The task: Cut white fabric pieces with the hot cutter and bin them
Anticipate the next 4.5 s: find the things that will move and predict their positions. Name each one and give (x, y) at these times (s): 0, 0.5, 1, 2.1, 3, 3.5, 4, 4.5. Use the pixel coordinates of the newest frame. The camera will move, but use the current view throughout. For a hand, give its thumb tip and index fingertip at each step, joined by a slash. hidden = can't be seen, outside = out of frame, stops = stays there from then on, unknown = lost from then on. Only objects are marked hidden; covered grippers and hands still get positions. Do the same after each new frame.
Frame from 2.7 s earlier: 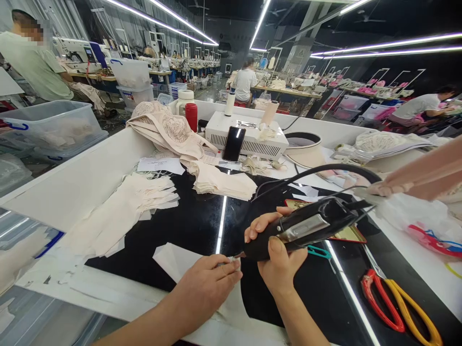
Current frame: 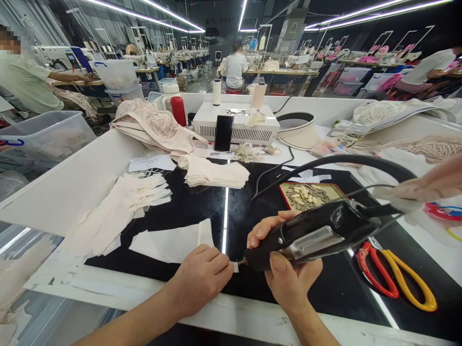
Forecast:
black handheld hot cutter: (309, 236) (308, 236) (308, 236) (320, 254) (315, 256) (292, 237) (278, 233) (291, 241)
left hand: (229, 264)/(232, 270) (229, 265)/(229, 273) (230, 266)/(230, 271) (223, 269)/(228, 273) (217, 263)/(223, 267) stops
right hand: (268, 248)/(281, 219) (268, 247)/(279, 219) (266, 244)/(279, 220) (272, 264)/(286, 232) (277, 268)/(286, 231) (258, 245)/(272, 217) (242, 239)/(260, 214) (259, 247)/(274, 219)

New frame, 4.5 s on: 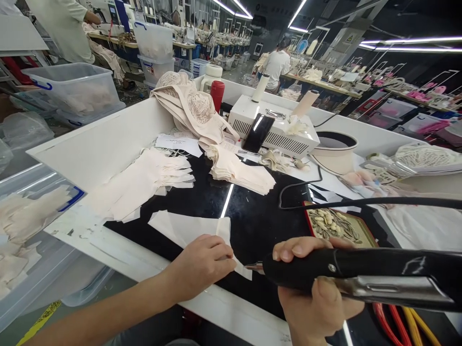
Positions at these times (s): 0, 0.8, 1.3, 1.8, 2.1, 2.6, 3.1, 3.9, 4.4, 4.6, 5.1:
black handheld hot cutter: (367, 276) (362, 277) (378, 293) (380, 284) (381, 264) (359, 241) (339, 224) (311, 212) (300, 211) (300, 211) (319, 210)
white curved fabric piece: (200, 232) (200, 232) (199, 231) (200, 229) (210, 230) (219, 247) (208, 249) (204, 249) stops
left hand: (226, 259)/(233, 267) (229, 262)/(236, 266) (223, 259)/(232, 267) (229, 257)/(232, 257) (211, 241)/(219, 243) (217, 247)/(218, 252) (225, 250)/(240, 239) (220, 247)/(238, 231) (221, 246)/(243, 230) (220, 246)/(235, 234) (221, 251)/(223, 238)
right hand: (319, 269)/(334, 242) (307, 273)/(320, 242) (330, 290)/(343, 255) (324, 278)/(336, 248) (324, 258)/(345, 236) (304, 233)/(335, 220) (296, 224)/(314, 217) (274, 214)/(287, 208) (265, 214)/(276, 207) (267, 214)/(280, 206) (283, 209)/(292, 205)

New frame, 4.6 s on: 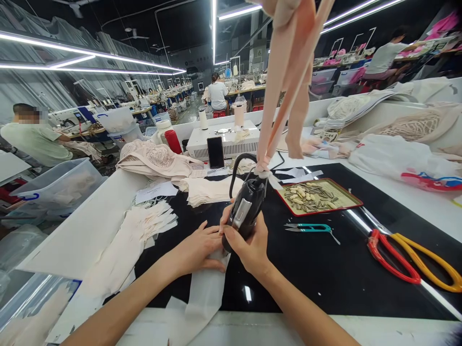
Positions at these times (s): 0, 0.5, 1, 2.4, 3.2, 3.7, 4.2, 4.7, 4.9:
black handheld hot cutter: (245, 209) (258, 201) (256, 203) (252, 216) (265, 219) (276, 227) (291, 235) (266, 212) (248, 199)
white curved fabric piece: (207, 283) (208, 282) (207, 283) (206, 287) (216, 270) (207, 280) (209, 282) stops
left hand: (223, 271)/(230, 251) (225, 276)/(222, 261) (225, 275)/(223, 260) (225, 276)/(228, 258) (204, 275)/(220, 285) (223, 254)/(229, 256) stops
right hand: (222, 224)/(232, 212) (233, 213)/(242, 206) (232, 215)/(240, 208) (227, 233)/(236, 215) (241, 233)/(249, 211) (253, 241)/(256, 218) (266, 249)/(266, 222) (243, 223)/(252, 203) (229, 209)/(238, 193)

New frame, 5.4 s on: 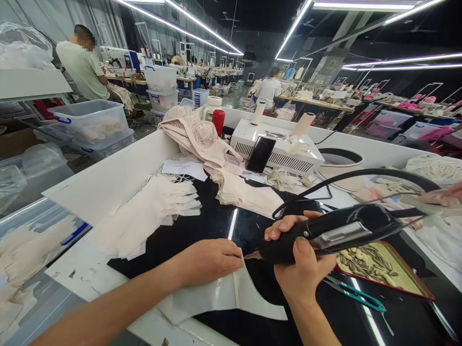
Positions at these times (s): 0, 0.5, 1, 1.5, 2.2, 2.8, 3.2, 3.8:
black handheld hot cutter: (331, 234) (331, 237) (333, 244) (349, 257) (315, 248) (329, 254) (373, 291) (386, 312)
white curved fabric piece: (220, 291) (219, 292) (219, 291) (220, 294) (225, 290) (224, 290) (219, 275) (217, 275)
left hand: (240, 268)/(243, 271) (239, 267)/(242, 271) (239, 268)/(242, 271) (245, 278)/(246, 277) (238, 280)/(244, 280) (238, 280)/(244, 280) (251, 293)/(256, 293) (244, 298)/(253, 297)
right hand: (294, 232)/(304, 217) (294, 234)/(306, 220) (294, 241)/(307, 227) (321, 260)/(332, 240) (300, 254)/(314, 236) (317, 263)/(330, 244) (355, 306)/(366, 275) (361, 315)/(384, 291)

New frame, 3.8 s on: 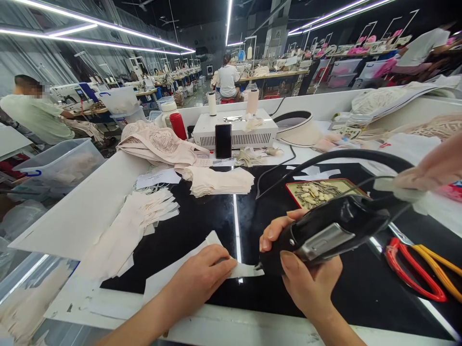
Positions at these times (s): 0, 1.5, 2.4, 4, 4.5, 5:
black handheld hot cutter: (321, 235) (294, 221) (278, 214) (362, 193) stops
white curved fabric piece: (202, 261) (199, 262) (198, 263) (211, 239) (218, 181) (219, 183)
left hand: (229, 271)/(238, 267) (225, 271)/(235, 271) (227, 273)/(237, 270) (215, 218)/(217, 221) (196, 166)/(197, 163) (202, 172)/(199, 170)
right hand: (276, 243)/(290, 219) (254, 232)/(265, 210) (242, 223)/(254, 205) unknown

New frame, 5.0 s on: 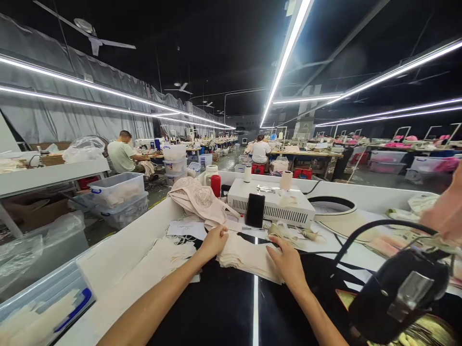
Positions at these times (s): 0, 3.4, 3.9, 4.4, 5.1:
white curved fabric piece: hidden outside outside (229, 345) (236, 344)
left hand: (233, 233)/(229, 230) outside (216, 335)/outside (235, 318)/(234, 324) outside

